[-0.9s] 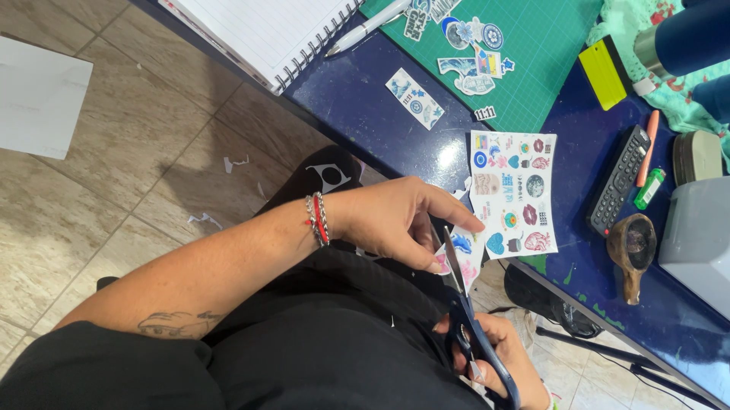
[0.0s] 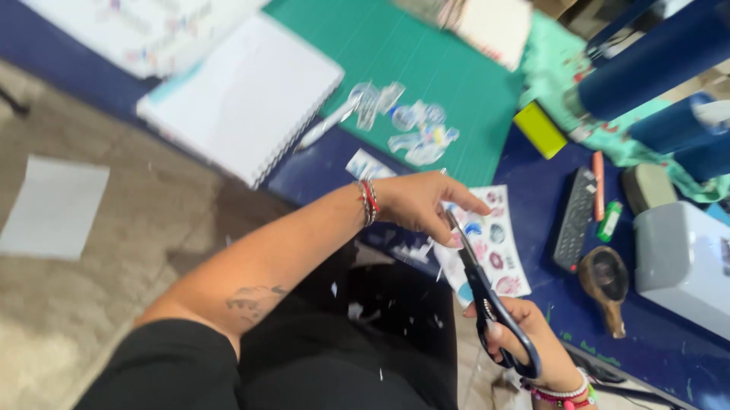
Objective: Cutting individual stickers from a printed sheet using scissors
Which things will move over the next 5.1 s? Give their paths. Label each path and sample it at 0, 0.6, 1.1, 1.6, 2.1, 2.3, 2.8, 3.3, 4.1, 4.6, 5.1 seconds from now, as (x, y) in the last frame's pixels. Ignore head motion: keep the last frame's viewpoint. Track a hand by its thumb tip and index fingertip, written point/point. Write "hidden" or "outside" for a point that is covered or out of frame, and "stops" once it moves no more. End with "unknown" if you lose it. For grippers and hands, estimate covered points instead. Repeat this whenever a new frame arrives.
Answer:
dark blue-handled scissors: (478, 282) (485, 287) (453, 323) (450, 321) (449, 317) (451, 316) (454, 316) (456, 325) (451, 332) (446, 335) (445, 335)
small pink sticker: (453, 241) (456, 261) (454, 280) (454, 280) (452, 278) (453, 278) (454, 278) (452, 283) (444, 294) (433, 303) (432, 304)
left hand: (453, 247)/(488, 218) (452, 262)/(461, 251) (452, 283)/(452, 270) (454, 278)/(443, 271) (452, 275)/(442, 274) (455, 277)/(442, 275) (451, 280)/(441, 272) (452, 285)/(429, 263) (441, 299)/(424, 262) (431, 309)/(428, 256) (430, 309)/(429, 257)
right hand: (486, 328)/(467, 319) (459, 347)/(448, 310) (434, 385)/(419, 325) (433, 381)/(416, 321) (430, 375)/(414, 326) (432, 375)/(414, 319) (438, 376)/(419, 327) (443, 388)/(422, 339) (448, 396)/(418, 345) (455, 407)/(424, 361) (455, 406)/(424, 364)

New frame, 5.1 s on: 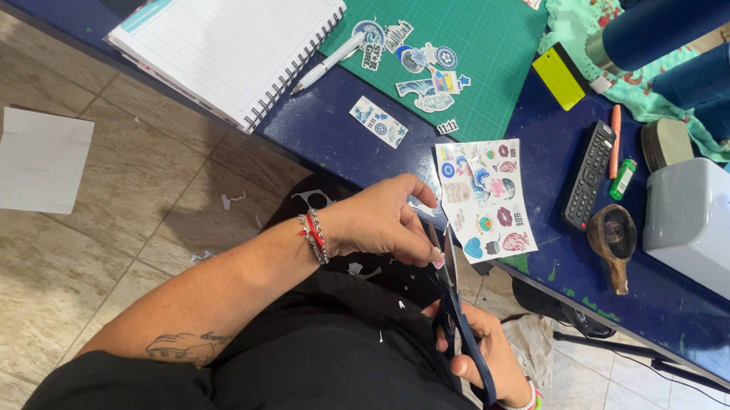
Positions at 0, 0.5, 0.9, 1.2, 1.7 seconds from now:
dark blue-handled scissors: (449, 293) (460, 286) (459, 275) (477, 267) (516, 275)
small pink sticker: (438, 261) (459, 249) (465, 240) (454, 126) hidden
left hand: (437, 265)/(434, 214) (457, 250)/(435, 217) (459, 240)/(437, 217) (453, 131)/(449, 128) (440, 52)/(434, 59)
right hand: (460, 361)/(426, 321) (448, 345)/(424, 297) (441, 326)/(427, 291) (464, 323)/(438, 281) (492, 314)/(475, 278)

